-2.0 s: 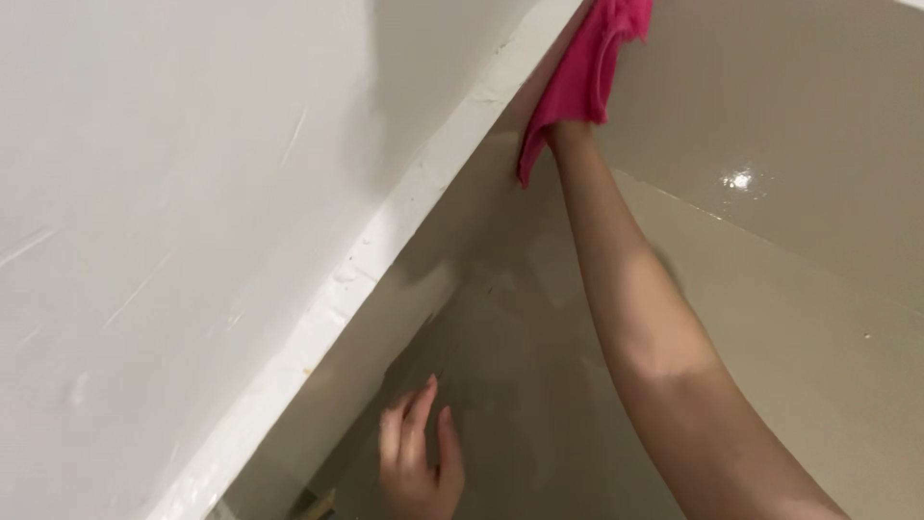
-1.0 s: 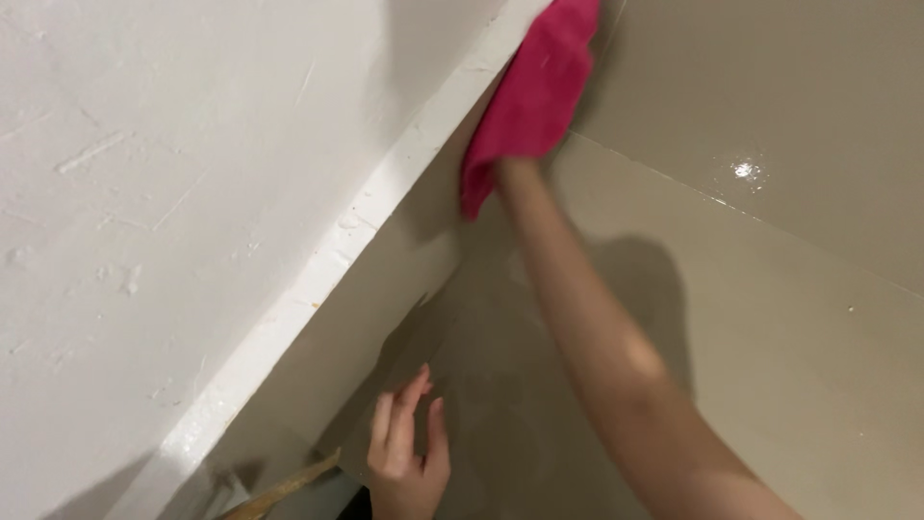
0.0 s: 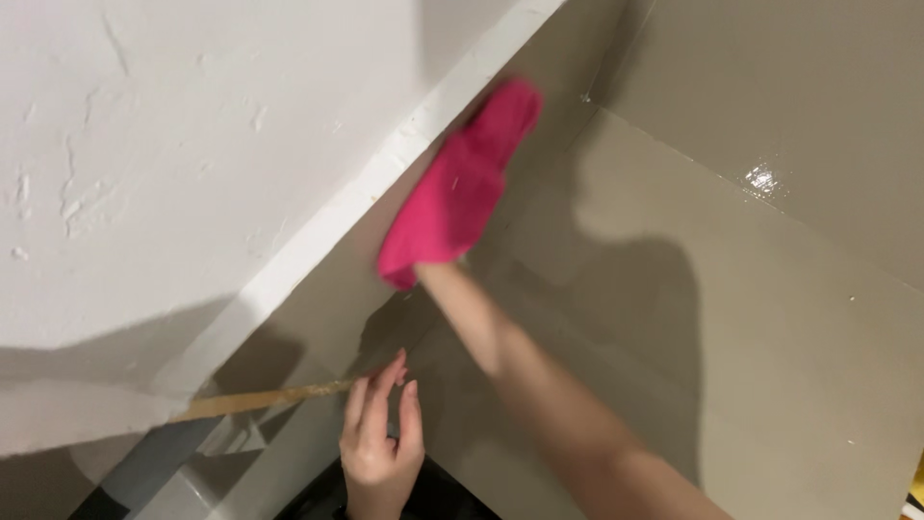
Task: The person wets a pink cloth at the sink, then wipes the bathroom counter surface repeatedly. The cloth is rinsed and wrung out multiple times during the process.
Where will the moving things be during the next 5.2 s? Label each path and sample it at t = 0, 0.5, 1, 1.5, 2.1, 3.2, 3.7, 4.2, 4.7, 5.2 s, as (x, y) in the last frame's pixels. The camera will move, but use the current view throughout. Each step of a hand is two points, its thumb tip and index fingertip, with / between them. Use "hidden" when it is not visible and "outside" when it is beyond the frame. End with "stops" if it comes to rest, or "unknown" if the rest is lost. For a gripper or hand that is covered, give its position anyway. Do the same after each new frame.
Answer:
pink cloth: (458, 188) (421, 233) (285, 297) (323, 339) (360, 370) (566, 179) (594, 159) (678, 220) (507, 330) (501, 337)
left hand: (409, 384)/(397, 353) (361, 426)/(352, 400) (276, 471)/(272, 454) (251, 500)/(245, 477) (302, 472)/(297, 449) (473, 327)/(467, 303) (492, 314)/(485, 293) (482, 316)/(473, 294) (482, 347)/(443, 316) (466, 346)/(458, 339)
right hand: (383, 206)/(399, 160) (325, 242)/(331, 192) (254, 361)/(229, 331) (323, 381)/(290, 364) (364, 436)/(347, 425) (537, 186)/(549, 158) (572, 158)/(579, 133) (648, 222)/(664, 203) (491, 365)/(477, 338) (542, 311)/(544, 298)

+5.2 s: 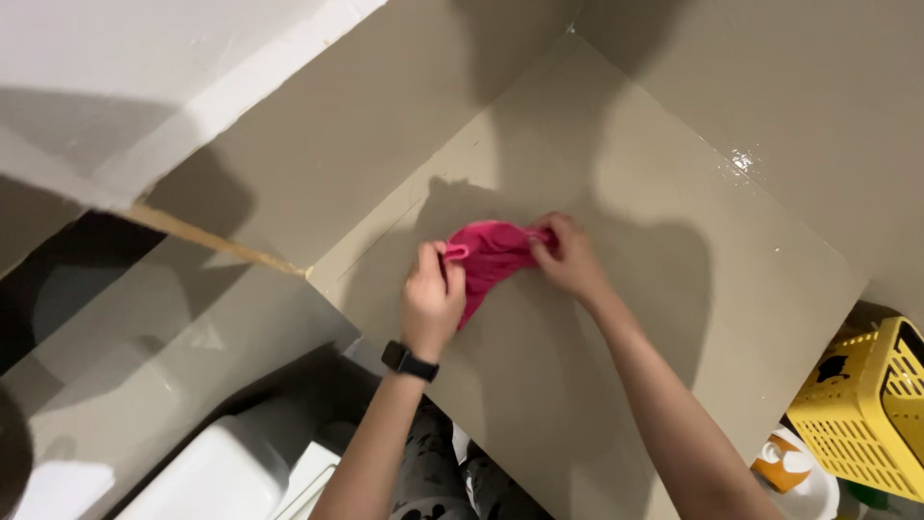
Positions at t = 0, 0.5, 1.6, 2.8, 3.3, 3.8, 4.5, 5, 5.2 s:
pink cloth: (488, 257) (596, 299) (417, 274) (490, 276) (510, 358) (580, 266) (654, 320) (603, 387) (628, 437)
left hand: (452, 258)/(446, 251) (546, 325)/(547, 309) (332, 286)/(312, 272) (365, 295)/(368, 286) (408, 311)/(410, 302) (476, 313)/(481, 306) (539, 327)/(545, 320) (594, 342)/(601, 336) (614, 349)/(621, 343)
right hand: (532, 239)/(536, 228) (638, 256)/(627, 251) (378, 281)/(381, 227) (439, 292)/(443, 245) (473, 382)/(470, 334) (526, 270)/(549, 227) (615, 318)/(631, 279) (550, 405)/(559, 356) (590, 460)/(594, 407)

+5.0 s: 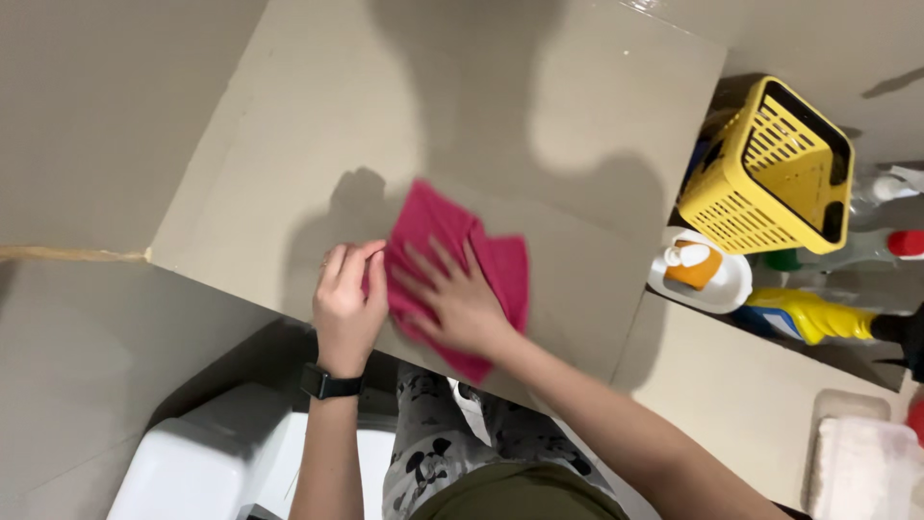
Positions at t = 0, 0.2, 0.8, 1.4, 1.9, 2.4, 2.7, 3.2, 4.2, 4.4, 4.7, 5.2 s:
pink cloth: (455, 277) (498, 310) (550, 248) (619, 222) (559, 203) (335, 177) (358, 68) (284, 219) (433, 24) (517, 52) (620, 79) (541, 62)
left hand: (377, 255)/(379, 246) (400, 251)/(403, 242) (490, 247)/(494, 235) (496, 243)/(495, 236) (397, 211)/(398, 201) (272, 196)/(273, 185) (199, 206)/(202, 197) (172, 168)/(172, 157) (275, 69)/(279, 54) (310, 68)/(314, 56) (328, 80)/(333, 70) (315, 72)/(319, 62)
right hand: (410, 322)/(399, 272) (470, 349)/(452, 301) (499, 278)/(511, 219) (583, 222)/(616, 171) (489, 218)/(516, 156) (299, 201)/(281, 154) (308, 67)/(320, 13) (223, 245)/(214, 205) outside (482, 19)/outside (600, 39)/(634, 18) (481, 19)/outside

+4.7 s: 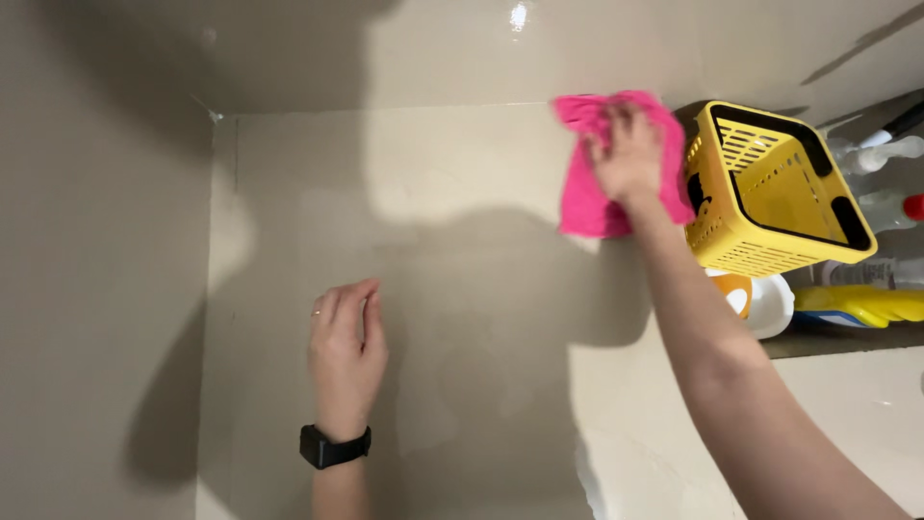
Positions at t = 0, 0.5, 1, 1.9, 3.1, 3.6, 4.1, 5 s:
pink cloth: (621, 162) (537, 180) (299, 203) (658, 303) (581, 437) (653, 419) outside outside
left hand: (372, 297)/(373, 285) (356, 294)/(357, 282) (283, 311)/(281, 295) (393, 356)/(392, 347) (385, 420)/(385, 408) (444, 435)/(439, 421) (484, 451)/(477, 433) (644, 394)/(643, 378)
right hand: (590, 135)/(612, 105) (477, 161)/(517, 118) (235, 226)/(239, 174) (630, 268)/(673, 243) (535, 404)/(537, 356) (537, 365)/(571, 308) outside/(527, 471) (844, 402)/(895, 386)

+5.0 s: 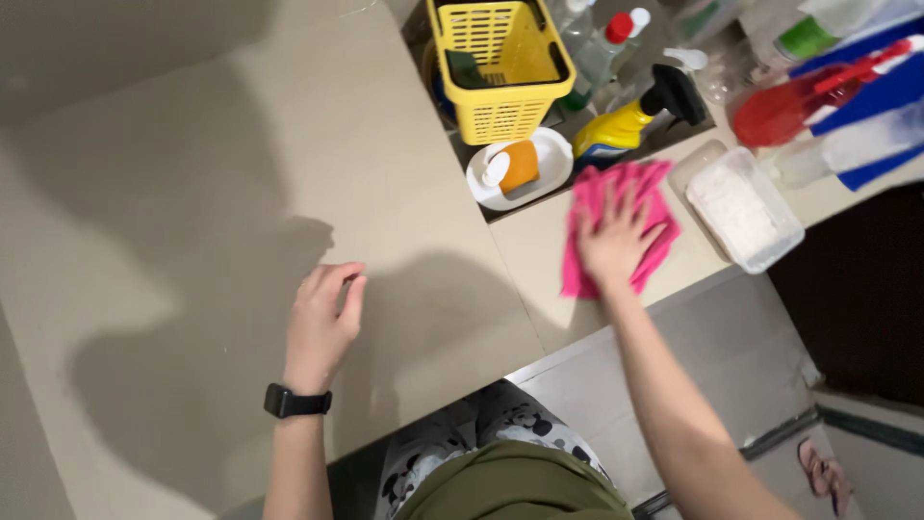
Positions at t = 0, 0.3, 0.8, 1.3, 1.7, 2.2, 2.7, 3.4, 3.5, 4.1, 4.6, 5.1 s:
pink cloth: (618, 228) (630, 259) (609, 255) (574, 271) (624, 136) (655, 37) (520, 83) (512, 83) stops
yellow plastic basket: (500, 61) (500, 61) (500, 61) (500, 61) (520, 90) (483, 47) (393, 68) (404, 53) stops
clear spray bottle with green liquid and purple label: (572, 17) (572, 17) (572, 17) (572, 17) (572, 17) (572, 17) (572, 17) (597, 14) outside outside outside outside
left hand: (359, 282)/(358, 268) (414, 239)/(414, 226) (488, 235)/(481, 223) (541, 159)/(512, 154) (502, 101)/(485, 108) (434, 77)/(433, 80) (368, 143)/(360, 141) (548, 57)/(522, 27) (581, 33)/(561, 5) outside outside outside
right hand: (579, 209)/(611, 179) (597, 237)/(636, 203) (592, 238)/(596, 223) (613, 228)/(598, 216) (723, 90)/(704, 75) outside (554, 44)/(547, 37) outside outside outside outside outside

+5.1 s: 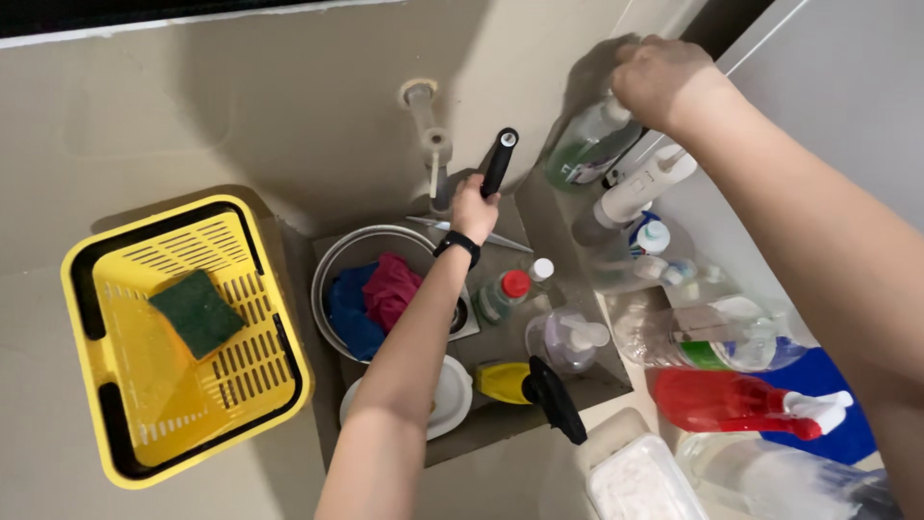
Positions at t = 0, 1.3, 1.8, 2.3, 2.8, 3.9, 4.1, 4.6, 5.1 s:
pink cloth: (390, 289) (390, 289) (402, 293) (405, 230) (422, 239) (425, 239) (390, 232) (416, 252) (420, 262)
black-handled squeegee: (491, 181) (453, 209) stops
left hand: (495, 194)/(485, 180) (423, 215)/(430, 217) (398, 279)/(392, 270) (352, 178)/(366, 187) (410, 215)/(426, 211) (406, 230)/(406, 223) (345, 215)/(351, 211) (405, 226)/(423, 218) (398, 227)/(417, 229)
right hand: (637, 96)/(634, 98) (471, 245)/(446, 209) (399, 229)/(388, 230) (417, 252)/(421, 243) (415, 203)/(423, 218) (425, 213)/(427, 203) (422, 235)/(428, 229) (410, 224)/(410, 225) (413, 213)/(416, 230)

